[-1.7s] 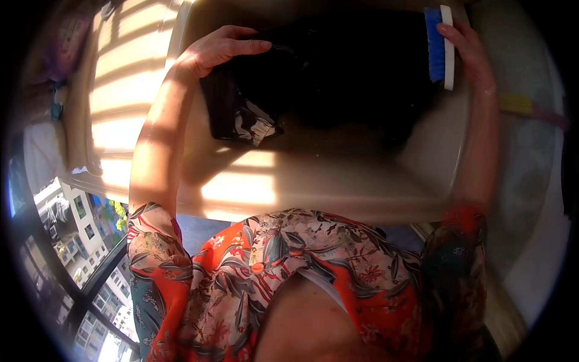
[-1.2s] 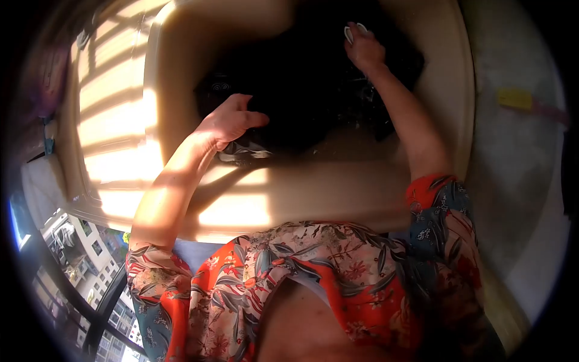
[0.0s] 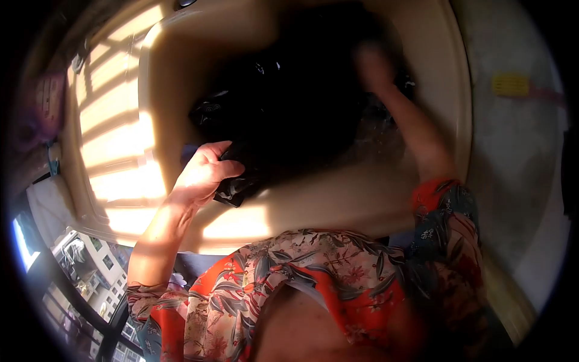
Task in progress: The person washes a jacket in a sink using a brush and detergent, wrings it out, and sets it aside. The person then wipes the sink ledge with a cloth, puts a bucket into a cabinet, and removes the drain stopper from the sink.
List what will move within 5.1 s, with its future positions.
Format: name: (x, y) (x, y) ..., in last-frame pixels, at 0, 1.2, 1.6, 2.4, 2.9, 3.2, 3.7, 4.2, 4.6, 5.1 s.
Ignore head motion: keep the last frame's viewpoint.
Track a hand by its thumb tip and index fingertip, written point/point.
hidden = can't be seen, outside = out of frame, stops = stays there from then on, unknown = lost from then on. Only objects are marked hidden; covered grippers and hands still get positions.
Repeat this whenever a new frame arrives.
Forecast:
dark wet jacket: (294, 107) (274, 115) (267, 118) (268, 119) (241, 126) (210, 142) (171, 203) (199, 177) (195, 201) (156, 223)
blue and white scrub brush: (369, 52) (354, 61) (342, 55) (367, 72) outside outside outside stops
purple detergent bottle: (41, 110) (41, 110) (41, 110) (41, 110) (41, 110) (41, 110) (41, 110) (41, 110) (37, 105) (39, 141)
left hand: (244, 168)/(254, 150) (261, 162)/(266, 152) (234, 180)/(243, 160) (209, 159)/(219, 143) (216, 144)/(217, 121) (219, 144)/(222, 119) (210, 153)/(216, 148) (65, 137)/(54, 116) unknown
right hand: (356, 61)/(355, 47) (343, 70)/(343, 58) (335, 82)/(332, 71) (353, 52)/(349, 42) outside outside (325, 72)/(324, 59) (320, 118)/(320, 103) (262, 178)/(260, 138) (278, 135)/(278, 123)

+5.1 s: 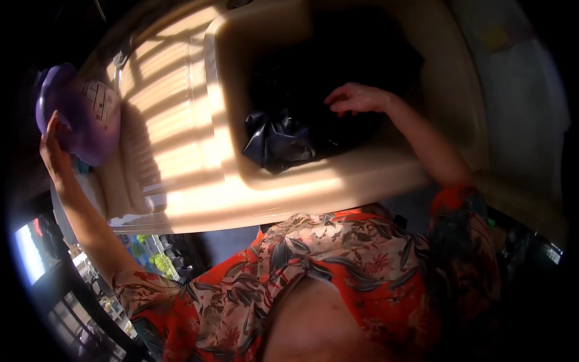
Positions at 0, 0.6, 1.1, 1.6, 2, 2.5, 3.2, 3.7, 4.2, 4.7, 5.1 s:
purple detergent bottle: (80, 116) (174, 112) (179, 110) (180, 119) (175, 126) (134, 130) (63, 105) (85, 82) (70, 70) stops
small white bottle cap: (87, 152) (87, 152) (87, 152) (87, 152) (87, 152) (87, 152) (87, 152) (87, 152) (84, 116) hidden hidden
left hand: (54, 118)/(58, 113) (163, 106)/(152, 72) (183, 103)/(180, 74) (189, 114)/(182, 84) (177, 120)/(170, 90) (114, 125)/(105, 99) (39, 118)/(37, 121) (54, 82)/(51, 87) (89, 112)/(84, 115) unknown
right hand: (333, 107)/(329, 102) (300, 18)/(272, 28) (281, 39)/(249, 47) (273, 57)/(244, 62) (267, 60)/(238, 65) (264, 63)/(259, 77) (325, 106)/(327, 118) (360, 127)/(360, 140) (359, 127)/(361, 140) (356, 126)/(357, 137) (353, 128)/(355, 139)

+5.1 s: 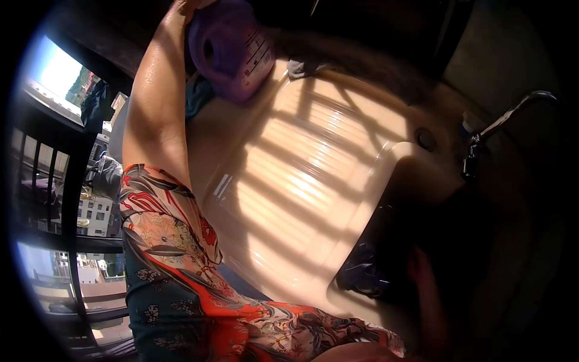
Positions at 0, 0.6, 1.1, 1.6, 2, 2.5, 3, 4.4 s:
dark wet jacket: (412, 240) (433, 250) (390, 215) (386, 229) (321, 210) (301, 187) (299, 181) (319, 205)
left hand: outside (417, 262)/(426, 227) (384, 170)/(391, 154) (386, 221)/(381, 200) (256, 115)/(280, 105) (207, 129)/(213, 128) (231, 122)/(231, 119) (308, 124)/(304, 135)
right hand: (414, 243)/(412, 253) (435, 235)/(435, 238) (432, 215)/(431, 224) (396, 233)/(393, 238) (380, 176)/(376, 183) (276, 134)/(286, 139) (321, 165)/(330, 172) (318, 168)/(326, 171)

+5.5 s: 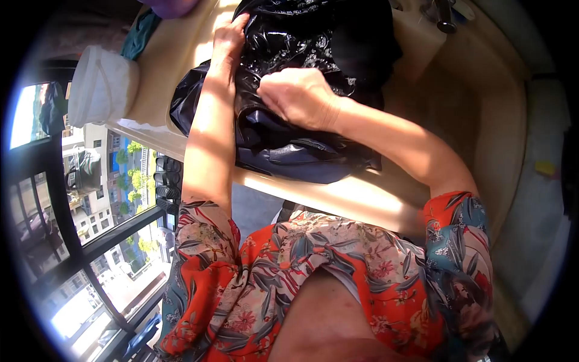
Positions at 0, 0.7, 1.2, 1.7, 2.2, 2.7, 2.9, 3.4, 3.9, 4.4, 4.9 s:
dark wet jacket: (294, 86) (291, 91) (293, 91) (295, 83) (299, 83) (297, 84) (296, 84) (288, 84) (291, 93) (288, 84) (263, 81)
left hand: (242, 25)/(249, 15) (241, 24)/(240, 18) (243, 19)/(242, 21) (251, 15)/(254, 16) (267, 35)/(269, 23) (260, 33)/(260, 17) (260, 32)/(266, 12) (266, 37)/(278, 31) (263, 38)/(273, 31) (261, 30)/(267, 24) (184, 19)/(184, 10)
right hand: (277, 70)/(290, 73) (330, 5)/(335, 9) (331, 4)/(336, 9) outside outside (312, 4)/(321, 6) outside/(320, 5) outside outside (316, 16)/(322, 29) (351, 55)/(355, 64)

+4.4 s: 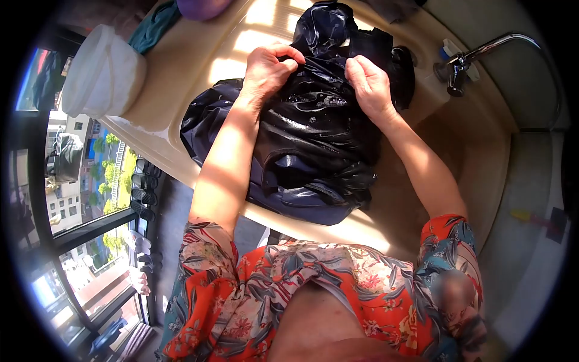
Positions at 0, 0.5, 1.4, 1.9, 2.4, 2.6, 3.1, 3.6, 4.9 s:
dark wet jacket: (308, 122) (280, 112) (278, 104) (289, 120) (284, 112) (318, 115) (292, 92) (305, 83) (298, 80)
left hand: (292, 62)/(300, 57) (218, 27)/(219, 17) (208, 28)/(203, 24) (209, 44)/(197, 36) (320, 166)/(322, 150) (264, 67)/(271, 68) (250, 66)/(251, 71) (273, 67)/(272, 76) (255, 63)/(255, 69)
right hand: (348, 62)/(350, 76) (362, 99)/(363, 108) (327, 23)/(326, 34) (355, 85)/(365, 93) (366, 167)/(363, 166) (419, 89)/(415, 90) (291, 59)/(287, 49) (333, 47)/(327, 41) (317, 33)/(324, 40)

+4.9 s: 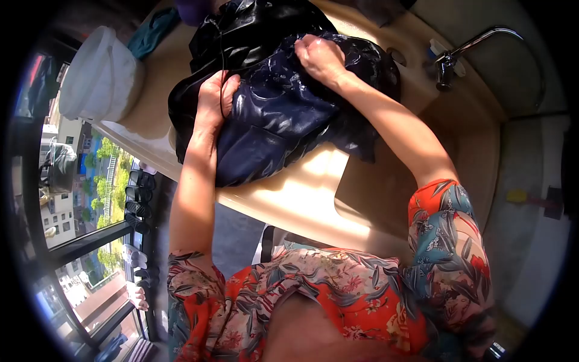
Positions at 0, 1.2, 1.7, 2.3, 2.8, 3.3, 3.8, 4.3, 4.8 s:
dark wet jacket: (280, 91) (271, 90) (272, 88) (271, 86) (273, 80) (277, 82) (296, 88) (285, 80) (286, 92)
left hand: (239, 75)/(238, 81) (285, 128)/(288, 102) (285, 126)/(289, 104) (268, 103)/(269, 90) (281, 110)/(282, 84) (323, 136)/(323, 121) (303, 104)/(299, 65) (321, 115)/(329, 94) (333, 121)/(333, 108)
right hand: (298, 44)/(306, 51) (298, 67)/(309, 72) (301, 89)/(308, 67) (370, 56)/(380, 44) (363, 115)/(353, 111) (326, 51)/(328, 43) (390, 95)/(400, 85) (384, 110)/(370, 109) (338, 57)/(345, 54)

